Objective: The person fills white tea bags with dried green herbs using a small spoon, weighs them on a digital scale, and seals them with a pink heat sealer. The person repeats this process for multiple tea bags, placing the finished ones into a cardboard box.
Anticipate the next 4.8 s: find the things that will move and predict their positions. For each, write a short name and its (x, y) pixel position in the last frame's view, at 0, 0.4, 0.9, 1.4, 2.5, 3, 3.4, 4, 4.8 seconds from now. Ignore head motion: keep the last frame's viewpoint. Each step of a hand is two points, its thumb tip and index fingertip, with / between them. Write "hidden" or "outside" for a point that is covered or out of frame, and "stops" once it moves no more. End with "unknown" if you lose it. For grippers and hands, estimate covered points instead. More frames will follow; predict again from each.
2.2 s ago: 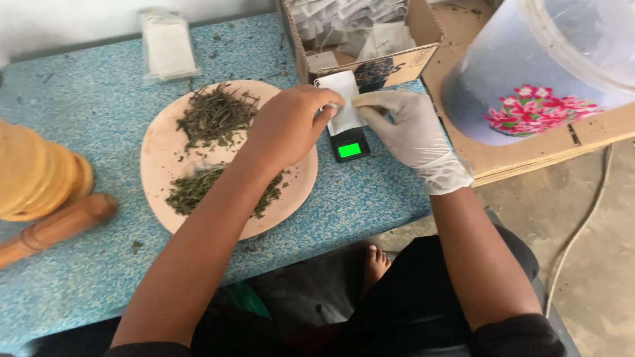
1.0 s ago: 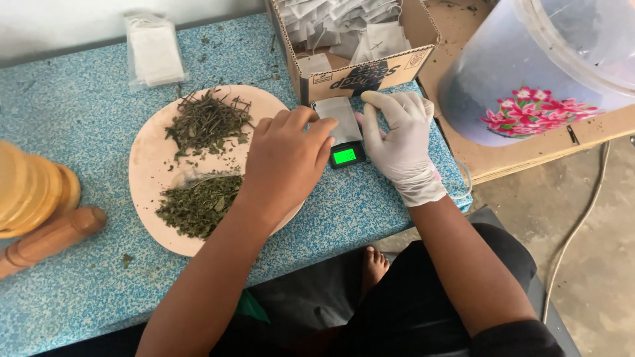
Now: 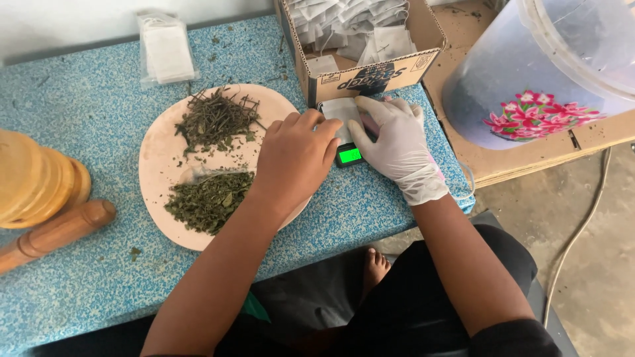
white tea bag: (340, 117) (336, 120) (346, 119) (342, 105) (336, 120) (316, 131) (279, 141) (164, 161) (153, 141)
clear plastic spoon: (228, 170) (228, 170) (228, 170) (228, 170) (228, 170) (228, 170) hidden hidden (238, 160)
left hand: (334, 140)/(338, 124) (332, 141)/(336, 126) (331, 126)/(330, 95) (333, 109)/(329, 104) (335, 123)/(333, 119) (331, 142)/(341, 104) (301, 156)/(299, 93) (206, 174)/(189, 127) (197, 156)/(157, 107)
right hand: (350, 125)/(357, 103) (351, 125)/(346, 116) (356, 112)/(362, 105) (357, 104)/(367, 77) (358, 123)/(346, 119) (329, 139)/(324, 132) (305, 139)/(307, 140) (250, 162)/(241, 139) (270, 146)/(267, 145)

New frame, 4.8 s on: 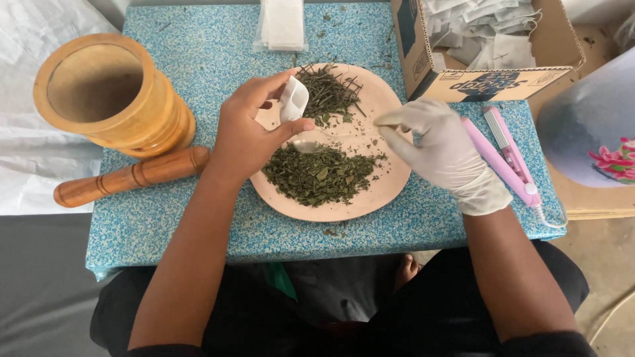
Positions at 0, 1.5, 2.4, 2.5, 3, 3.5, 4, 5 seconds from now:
white tea bag: (294, 101) (306, 111) (306, 112) (307, 112) (307, 114) (307, 115) (307, 115) (319, 128)
clear plastic spoon: (339, 138) (381, 132) (372, 135) (374, 131) (379, 130) (382, 130) (374, 131) (393, 106)
left hand: (313, 125)/(289, 71) (324, 134)/(306, 82) (325, 135)/(308, 84) (324, 135)/(307, 84) (325, 135)/(308, 85) (325, 137)/(309, 86) (324, 137)/(310, 87) (333, 147)/(325, 99)
right hand: (377, 131)/(375, 129) (420, 86)/(417, 77) (406, 94)/(401, 85) (409, 91)/(406, 81) (416, 87)/(413, 79) (416, 87)/(415, 75) (410, 90)/(408, 78) (459, 73)/(452, 58)

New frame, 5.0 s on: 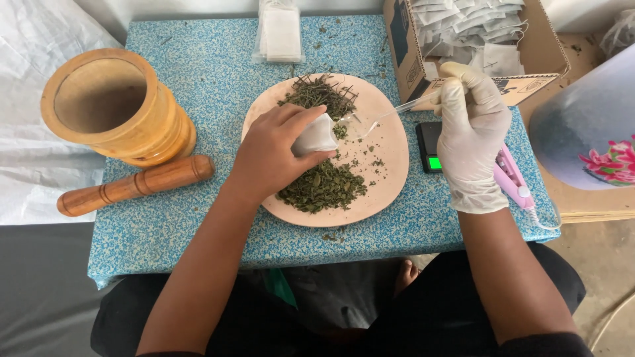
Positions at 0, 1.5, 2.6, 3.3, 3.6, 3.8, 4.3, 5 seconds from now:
white tea bag: (316, 135) (319, 132) (340, 119) (341, 112) (406, 111) (446, 122) (445, 129) (442, 123)
clear plastic spoon: (388, 113) (384, 109) hidden hidden hidden hidden (332, 147) (332, 147)
left hand: (331, 153)/(322, 107) (331, 151)/(323, 107) (316, 123)/(327, 108) (330, 128)/(312, 103) (395, 121)/(375, 102) (432, 130)/(437, 123) (431, 139)/(434, 139) (429, 149)/(432, 142)
right hand: (450, 82)/(443, 67) (454, 90)/(452, 75) (345, 125)/(344, 125) (361, 125)/(361, 122) (419, 123)/(414, 115) (462, 134)/(458, 125) (461, 136)/(455, 127) (455, 142)/(441, 137)

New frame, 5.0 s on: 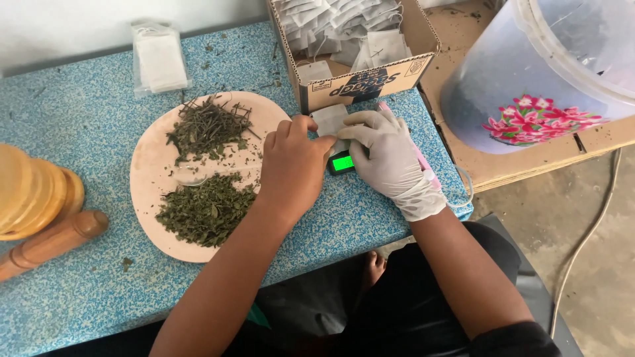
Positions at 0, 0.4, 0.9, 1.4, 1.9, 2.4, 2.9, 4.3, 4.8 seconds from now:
white tea bag: (331, 125) (332, 127) (332, 127) (332, 127) (332, 127) (332, 127) (332, 127) (329, 113) (268, 127)
left hand: (328, 152)/(330, 145) (313, 145)/(320, 134) (307, 149)/(325, 132) (313, 148)/(327, 134) (319, 149)/(328, 134) (321, 149)/(329, 134) (322, 149)/(329, 134) (322, 124)/(294, 99) (262, 132)/(236, 82)
right hand: (352, 139)/(338, 137) (358, 133)/(342, 130) (356, 131)/(343, 127) (356, 131)/(345, 125) (353, 130)/(346, 124) (350, 130)/(346, 124) (347, 133)/(345, 127) (340, 124)/(340, 123) (284, 143)/(284, 140)

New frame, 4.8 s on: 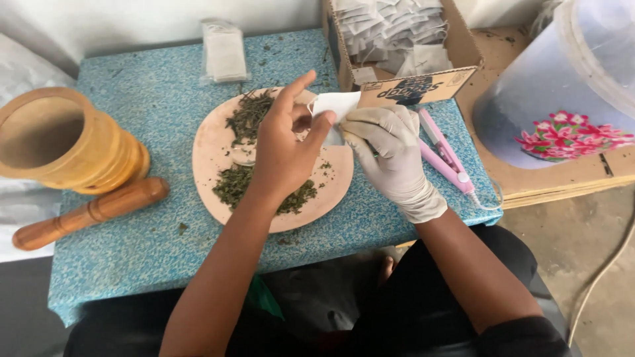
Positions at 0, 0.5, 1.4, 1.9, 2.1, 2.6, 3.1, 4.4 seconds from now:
white tea bag: (334, 114) (269, 132) (249, 135) (260, 138) (259, 136) (257, 137) (266, 124) (285, 130)
clear plastic spoon: (245, 164) (269, 149) (318, 120) (320, 126) (322, 124) (318, 127) (328, 114) (335, 119)
left hand: (330, 116)/(311, 73) (265, 132)/(259, 117) (250, 133)/(244, 132) (258, 141)/(255, 136) (254, 138)/(254, 134) (254, 137)/(259, 130) (249, 144)/(234, 118) (263, 147)/(265, 120)
right hand: (343, 130)/(343, 128) (300, 147)/(296, 139) (338, 121)/(336, 118) (342, 124)/(340, 124) (347, 122)/(345, 122) (341, 127)/(338, 126) (345, 114)/(347, 114) (352, 110)/(352, 109)

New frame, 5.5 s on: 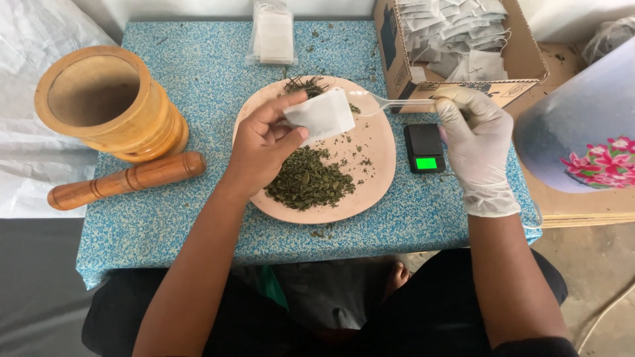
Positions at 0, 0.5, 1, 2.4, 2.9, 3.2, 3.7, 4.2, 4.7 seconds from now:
white tea bag: (320, 116) (286, 104) (289, 102) (335, 124) (317, 107) (331, 107) (418, 110) (432, 117) (438, 126)
clear plastic spoon: (391, 102) (363, 124) (350, 131) hidden hidden hidden hidden hidden hidden
left hand: (305, 134)/(303, 96) (286, 124)/(284, 93) (290, 110)/(288, 98) (315, 134)/(310, 103) (305, 128)/(288, 94) (306, 124)/(303, 113) (399, 142)/(415, 116) (424, 150)/(429, 130) (409, 149)/(420, 142)
right hand: (437, 100)/(438, 94) (392, 118)/(394, 114) (376, 128)/(376, 121) (345, 122)/(345, 125) (331, 119)/(331, 121) (347, 120)/(363, 125) (427, 118)/(428, 112) (439, 134)/(439, 126) (465, 123)/(462, 115)

